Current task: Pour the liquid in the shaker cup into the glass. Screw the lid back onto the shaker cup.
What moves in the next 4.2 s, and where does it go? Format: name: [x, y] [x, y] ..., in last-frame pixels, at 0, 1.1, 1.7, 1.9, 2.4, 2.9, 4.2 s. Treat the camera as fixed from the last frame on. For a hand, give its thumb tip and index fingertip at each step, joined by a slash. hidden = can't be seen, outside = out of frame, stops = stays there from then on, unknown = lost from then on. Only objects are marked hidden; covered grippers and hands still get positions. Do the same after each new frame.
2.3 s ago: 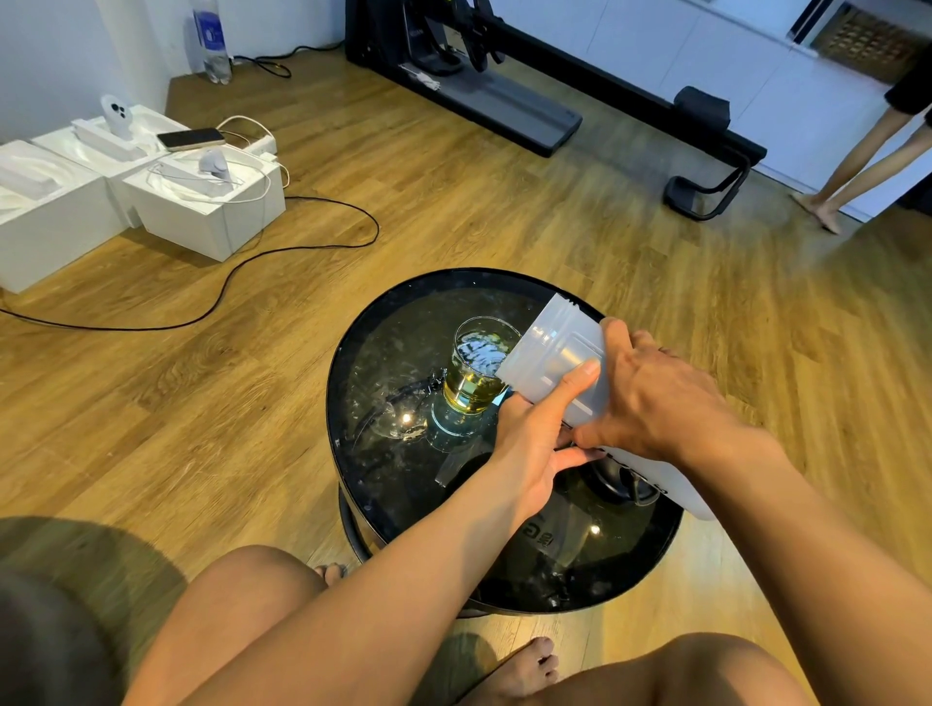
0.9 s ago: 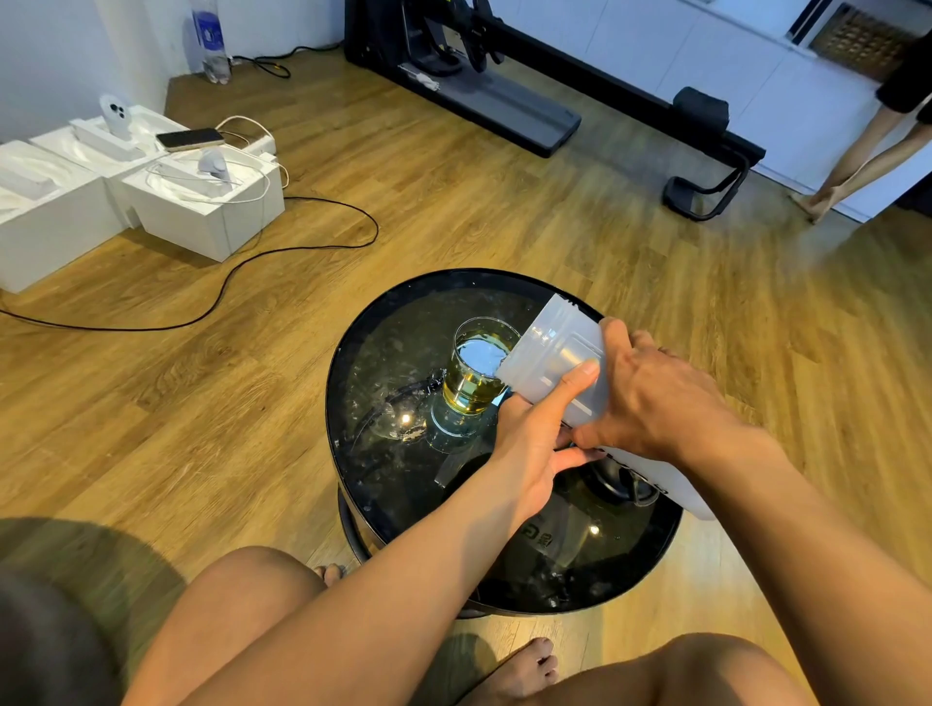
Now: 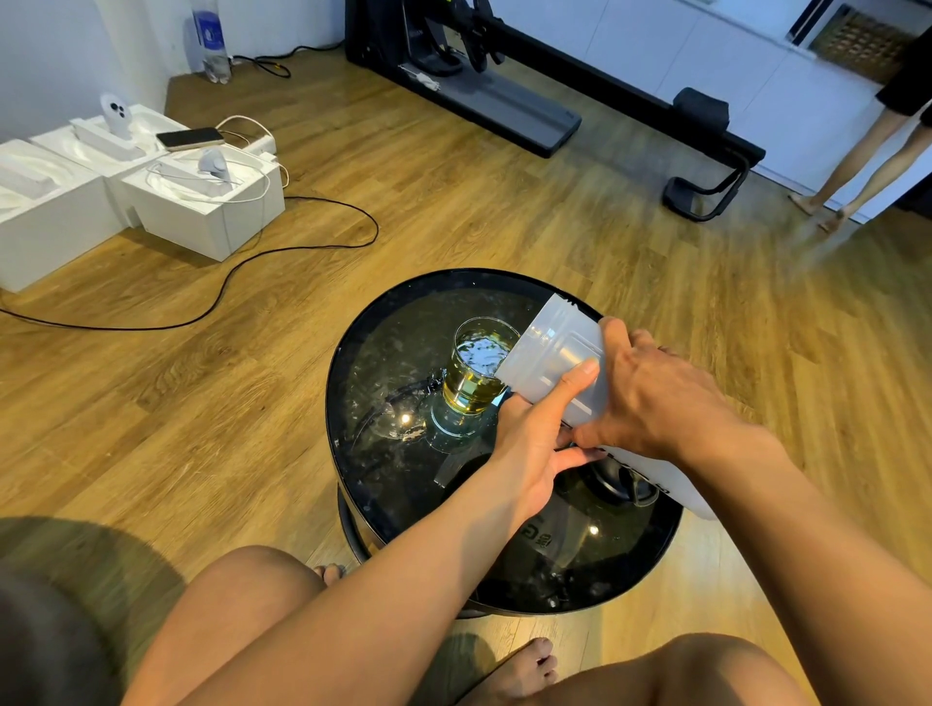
translucent plastic shaker cup: [594, 402] [594, 400] [593, 398] [593, 397] [602, 403] [582, 419] [595, 425]
black shaker lid with gold cap: [623, 479] [623, 479] [623, 479] [623, 479] [623, 479] hidden [794, 414]
left hand: [593, 375]/[582, 372] [593, 375]/[584, 372] [593, 375]/[585, 371] [594, 375]/[584, 371] [610, 371]/[576, 357] [600, 446]/[562, 342] [726, 474]/[745, 367]
right hand: [558, 447]/[602, 345] [561, 448]/[602, 340] [562, 447]/[601, 343] [561, 446]/[601, 343] [560, 432]/[605, 337] [553, 456]/[605, 366] [722, 393]/[746, 350]

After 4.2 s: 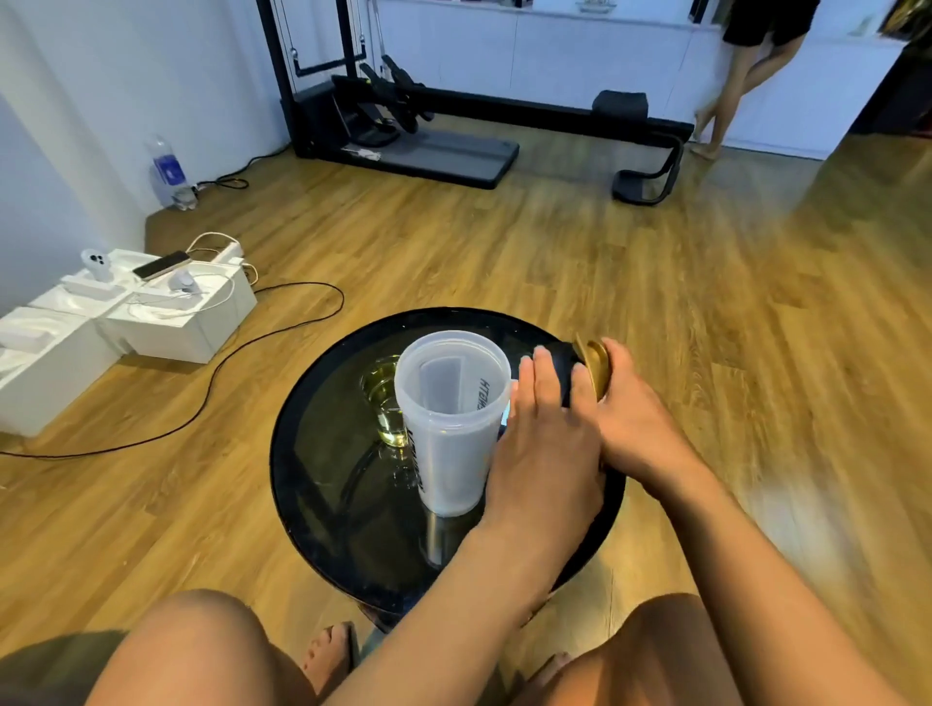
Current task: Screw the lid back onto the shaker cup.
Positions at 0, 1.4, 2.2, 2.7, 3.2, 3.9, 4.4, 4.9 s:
translucent plastic shaker cup: [453, 429] [441, 439] [437, 444] [432, 465] [432, 463] [439, 462] stops
black shaker lid with gold cap: [571, 378] [395, 368] [397, 375] [399, 393] [407, 393] [420, 395] stops
left hand: [577, 444]/[567, 346] [476, 440]/[435, 368] [476, 447]/[436, 371] [475, 453]/[444, 373] [479, 451]/[445, 385] [480, 451]/[434, 389] [482, 453]/[430, 375] [482, 452]/[435, 378]
right hand: [555, 374]/[585, 329] [384, 418]/[410, 301] [392, 426]/[394, 325] [389, 429]/[405, 346] [379, 394]/[413, 333] [381, 379]/[419, 341] [381, 363]/[407, 356] [377, 362]/[411, 353]

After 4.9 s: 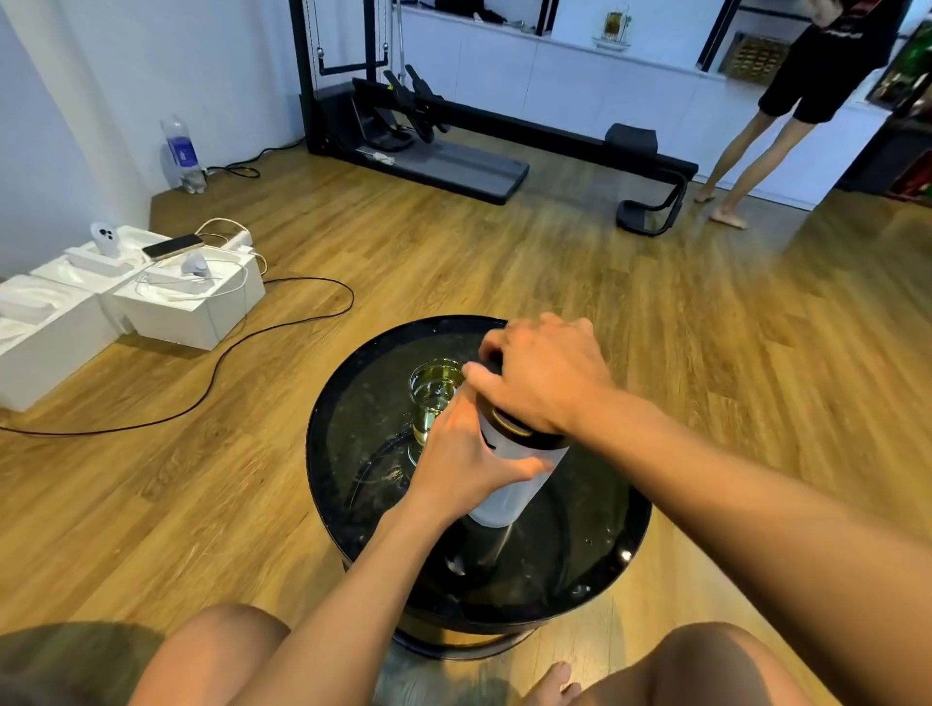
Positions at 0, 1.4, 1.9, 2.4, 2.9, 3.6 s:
left hand: [546, 458]/[496, 383] [546, 462]/[495, 382] [550, 464]/[499, 378] [554, 467]/[505, 381] [565, 468]/[511, 384] [576, 468]/[518, 383]
right hand: [459, 363]/[481, 357] [464, 366]/[462, 366] [466, 356]/[477, 358] [469, 362]/[494, 363] [476, 352]/[484, 365] [487, 349]/[488, 355]

